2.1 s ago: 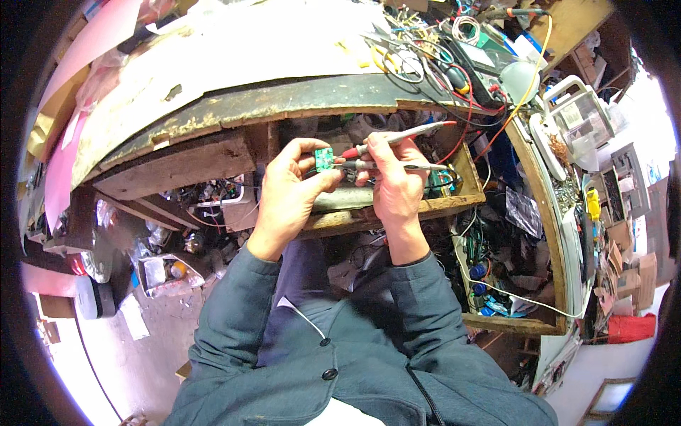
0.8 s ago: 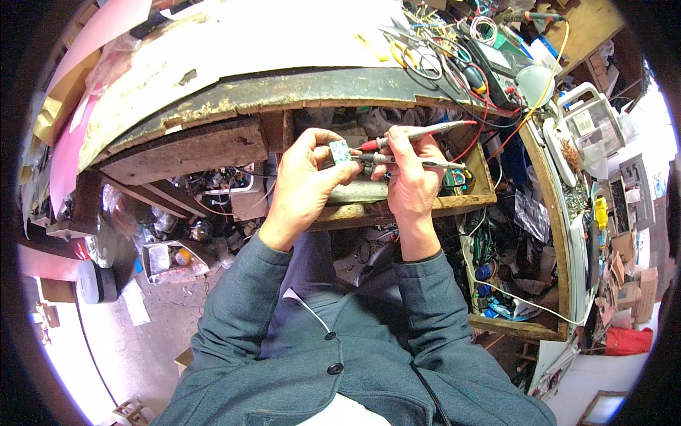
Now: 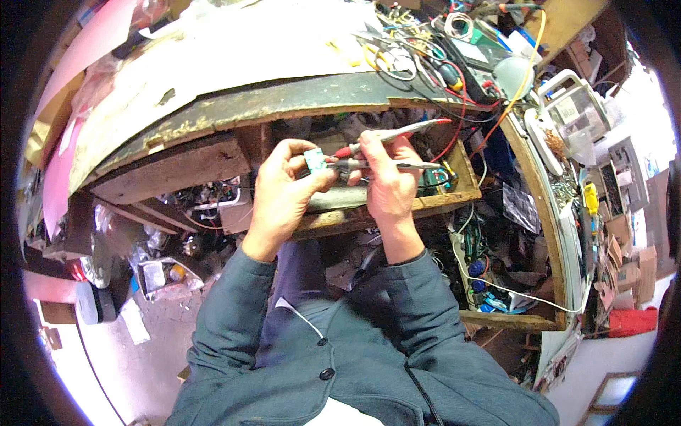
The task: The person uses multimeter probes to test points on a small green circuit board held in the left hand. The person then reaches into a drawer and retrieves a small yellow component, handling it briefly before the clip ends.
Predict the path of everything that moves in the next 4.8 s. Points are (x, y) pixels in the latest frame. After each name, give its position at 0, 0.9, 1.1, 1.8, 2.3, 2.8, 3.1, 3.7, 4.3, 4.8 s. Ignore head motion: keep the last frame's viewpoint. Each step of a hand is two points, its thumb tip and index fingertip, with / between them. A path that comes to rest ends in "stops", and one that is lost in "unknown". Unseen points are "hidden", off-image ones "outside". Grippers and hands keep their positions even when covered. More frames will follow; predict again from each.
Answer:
right hand: (369, 133)/(361, 140) (379, 132)/(373, 136) (378, 131)/(372, 135) (378, 133)/(374, 136) (379, 133)/(374, 135) (380, 132)/(374, 134) (379, 131)/(373, 134) (376, 132)/(370, 134) (376, 132)/(370, 134) (370, 133)/(362, 138)

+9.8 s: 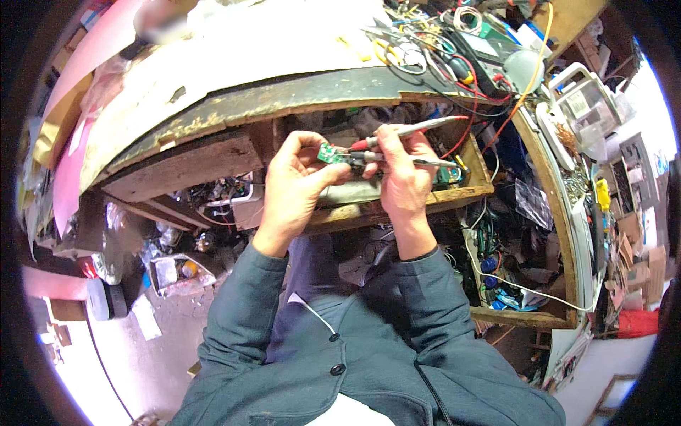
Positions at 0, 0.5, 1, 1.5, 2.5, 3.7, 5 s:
pair of red and black multimeter probes: (404, 143) (403, 144) (403, 143) (401, 142) (402, 143) (401, 155) (397, 156)
right hand: (386, 128)/(378, 131) (383, 127)/(378, 130) (384, 127)/(375, 133) (378, 130)/(372, 131) (380, 128)/(373, 133) (373, 139)/(374, 137) (365, 143)/(369, 140)

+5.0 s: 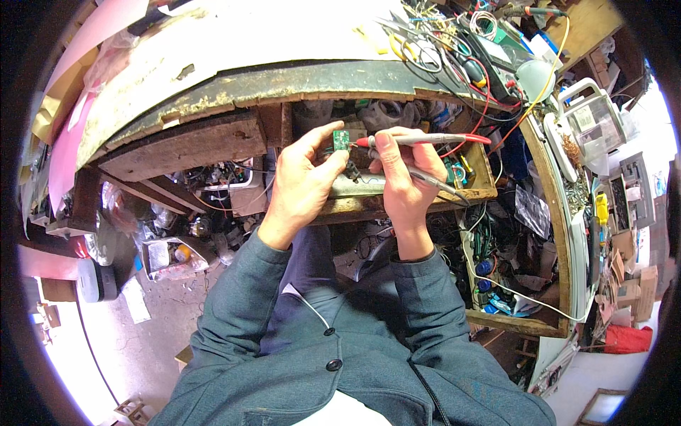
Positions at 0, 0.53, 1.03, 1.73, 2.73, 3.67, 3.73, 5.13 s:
pair of red and black multimeter probes: (411, 152) (407, 151) (407, 152) (420, 141) (427, 137) (415, 141) stops
right hand: (380, 136)/(383, 133) (375, 136)/(377, 136) (378, 136)/(379, 136) (414, 124)/(409, 122) (442, 123)/(431, 123) (430, 125)/(417, 126) (429, 125)/(417, 126) (418, 123)/(411, 122)

